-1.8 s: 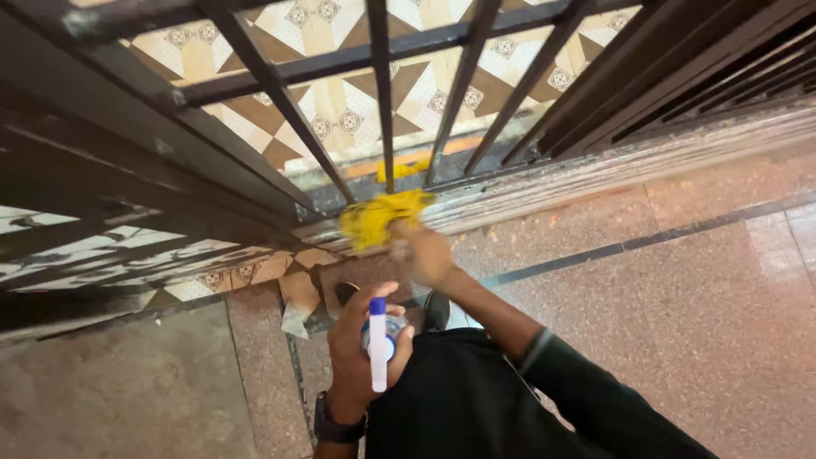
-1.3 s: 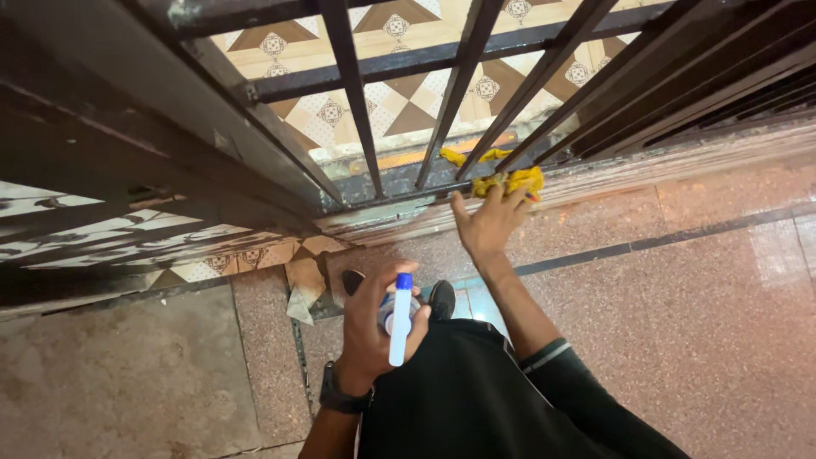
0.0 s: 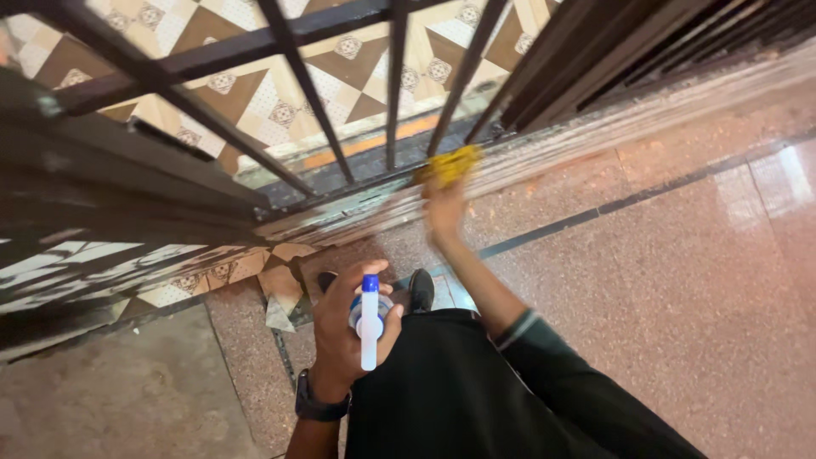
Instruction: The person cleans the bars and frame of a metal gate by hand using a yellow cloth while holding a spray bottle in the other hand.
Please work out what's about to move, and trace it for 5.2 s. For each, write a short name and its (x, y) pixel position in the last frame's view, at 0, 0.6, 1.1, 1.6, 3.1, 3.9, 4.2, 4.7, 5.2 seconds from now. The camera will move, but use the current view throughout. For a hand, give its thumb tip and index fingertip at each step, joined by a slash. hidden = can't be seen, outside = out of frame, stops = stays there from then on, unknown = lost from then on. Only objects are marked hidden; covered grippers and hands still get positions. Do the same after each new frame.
yellow cloth: (453, 166) (438, 181) (332, 219) (301, 238) (380, 223) (470, 158) (379, 184) (466, 162) (409, 175)
spray bottle with blue nozzle: (370, 321) (336, 339) (279, 362) (255, 361) (265, 353) (305, 339) (332, 334) (327, 327) (343, 327)
left hand: (398, 305)/(379, 264) (363, 319)/(334, 284) (307, 339)/(277, 304) (284, 337)/(248, 307) (295, 328)/(257, 297) (335, 316)/(303, 283) (362, 314)/(335, 276) (357, 308)/(333, 272) (373, 308)/(348, 268)
right hand: (434, 179)/(459, 166) (425, 184)/(423, 192) (331, 232)/(335, 238) (295, 252)/(311, 230) (386, 230)/(378, 214) (425, 185)/(437, 173) (350, 231)/(355, 207) (421, 190)/(435, 175) (393, 201)/(419, 166)

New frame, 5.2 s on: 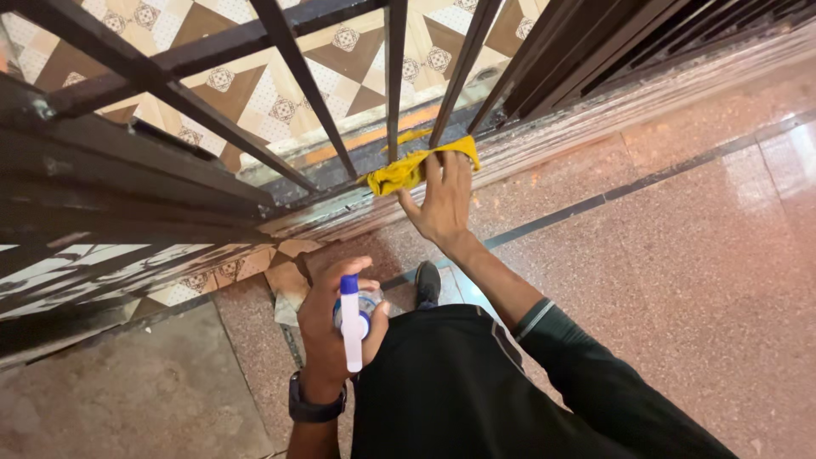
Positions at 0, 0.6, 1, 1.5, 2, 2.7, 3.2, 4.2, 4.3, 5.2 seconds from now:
yellow cloth: (418, 166) (421, 166) (458, 173) (530, 119) (602, 75) (551, 112) (545, 102) outside outside outside
spray bottle with blue nozzle: (354, 321) (378, 318) (381, 316) (413, 315) (418, 315) (417, 309) (408, 279) (472, 194) (490, 184) (573, 182)
left hand: (384, 302)/(359, 261) (405, 302)/(385, 261) (410, 301)/(395, 261) (440, 302)/(431, 261) (447, 301)/(434, 261) (446, 299)/(434, 257) (437, 277)/(431, 234) (499, 194)/(500, 144) (518, 181)/(513, 130) (601, 178)/(593, 128)
right hand: (402, 192)/(428, 156) (410, 185)/(419, 159) (456, 193)/(468, 176) (516, 130)/(527, 121) (572, 92)/(580, 81) (546, 112)/(572, 86) (534, 111)/(550, 91) outside outside outside

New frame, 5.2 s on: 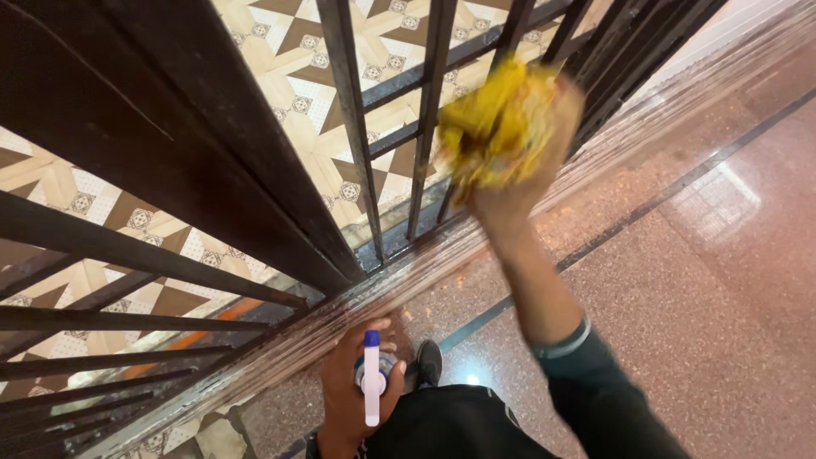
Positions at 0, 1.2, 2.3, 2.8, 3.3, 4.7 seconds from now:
yellow cloth: (500, 125) (479, 182) (514, 132) (569, 86) (583, 60) (482, 200)
spray bottle with blue nozzle: (372, 376) (365, 384) (372, 385) (365, 390) (365, 391) (386, 371)
left hand: (402, 362)/(380, 321) (396, 372)/(377, 329) (400, 372)/(386, 331) (396, 379)/(377, 336) (393, 380)/(377, 339) (415, 355)/(394, 317)
right hand: (493, 129)/(511, 106) (469, 175)/(507, 160) (516, 140)/(529, 121) (548, 102)/(563, 90) (556, 74)/(576, 70) (482, 211)/(488, 197)

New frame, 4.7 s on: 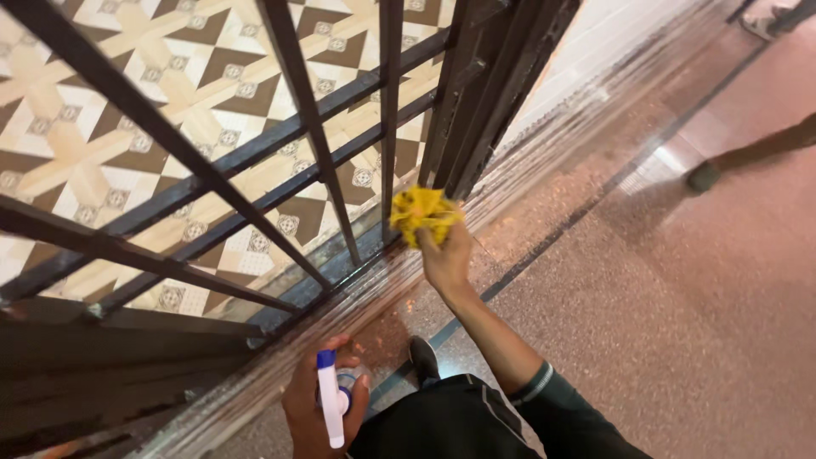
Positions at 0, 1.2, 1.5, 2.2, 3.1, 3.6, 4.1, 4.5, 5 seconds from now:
yellow cloth: (423, 214) (446, 174) (482, 111) (537, 81) (498, 155) (518, 119) (505, 146) (474, 214) (474, 178)
spray bottle with blue nozzle: (333, 397) (410, 382) (412, 382) (407, 385) (404, 379) (419, 368) (417, 363) (441, 334) (462, 343)
left hand: (363, 376)/(338, 340) (433, 360)/(404, 328) (435, 362)/(405, 328) (430, 361)/(400, 330) (427, 361)/(396, 329) (441, 349)/(412, 317) (441, 341)/(409, 307) (466, 322)/(437, 279) (490, 335)/(463, 289)
right hand: (424, 225)/(429, 211) (439, 177)/(432, 163) (478, 121)/(442, 120) (494, 107)/(533, 69) (493, 155)/(502, 133) (501, 130)/(535, 91) (495, 154)/(507, 126) (476, 220)/(475, 223) (450, 195)/(457, 169)

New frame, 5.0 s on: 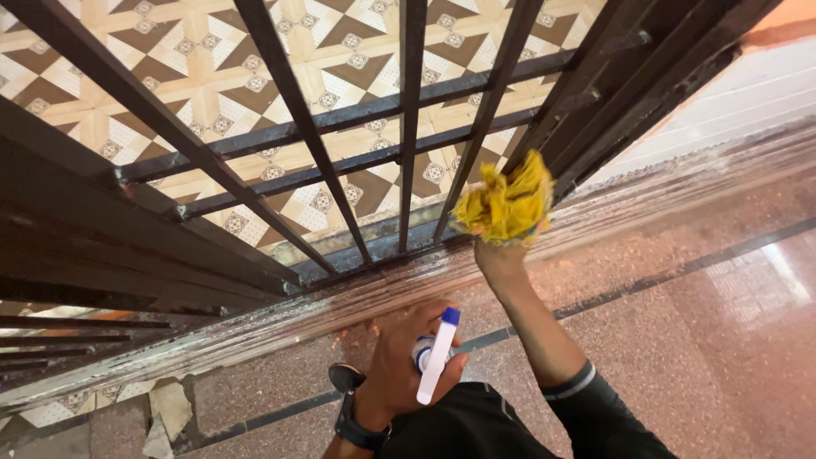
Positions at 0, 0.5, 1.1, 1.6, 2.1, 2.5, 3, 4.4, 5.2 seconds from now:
yellow cloth: (505, 204) (531, 160) (530, 202) (479, 193) (483, 181) (502, 141) (474, 183) (465, 164) (490, 181)
spray bottle with blue nozzle: (433, 356) (423, 375) (418, 374) (358, 386) (336, 401) (329, 404) (339, 402) (392, 391) (412, 375)
left hand: (464, 358)/(453, 305) (453, 375)/(442, 322) (442, 370)/(427, 321) (384, 384)/(374, 333) (364, 399)/(357, 345) (358, 403)/(351, 349) (367, 398)/(357, 348) (421, 387)/(404, 337) (438, 370)/(412, 324)
right hand: (477, 214)/(490, 191) (514, 173)/(516, 160) (523, 219)/(531, 201) (472, 197)/(487, 173) (467, 191)/(466, 177) (479, 167)/(483, 158) (465, 200)/(467, 186) (458, 183)/(461, 169) (480, 191)/(479, 181)

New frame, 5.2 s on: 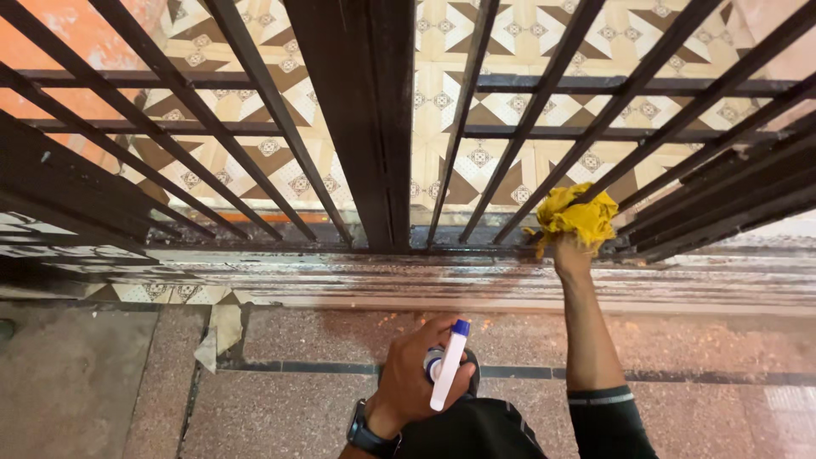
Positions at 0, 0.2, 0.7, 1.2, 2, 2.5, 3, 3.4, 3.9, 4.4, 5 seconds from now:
yellow cloth: (576, 215) (592, 203) (540, 228) (550, 174) (517, 202) (540, 173) (551, 243) (544, 184) (564, 176) (481, 235) (451, 232)
spray bottle with blue nozzle: (445, 365) (436, 359) (416, 357) (431, 369) (432, 374) (428, 369) (423, 370) (410, 371) (387, 370) (380, 370) (421, 373)
left hand: (471, 370)/(459, 317) (460, 363)/(449, 312) (441, 364)/(436, 314) (457, 374)/(447, 323) (459, 378)/(451, 324) (454, 371)/(446, 319) (451, 372)/(440, 320) (436, 374)/(425, 322) (411, 378)/(406, 325) (406, 373)/(401, 322) (446, 377)/(434, 324)
right hand: (563, 223)/(565, 212) (574, 214)/(577, 201) (529, 237)/(571, 231) (534, 192)/(540, 171) (502, 214)/(504, 201) (525, 189)/(529, 169) (526, 239)/(536, 221) (514, 188)/(528, 167) (536, 182)/(538, 164) (469, 248)/(490, 219) (439, 230)/(439, 213)

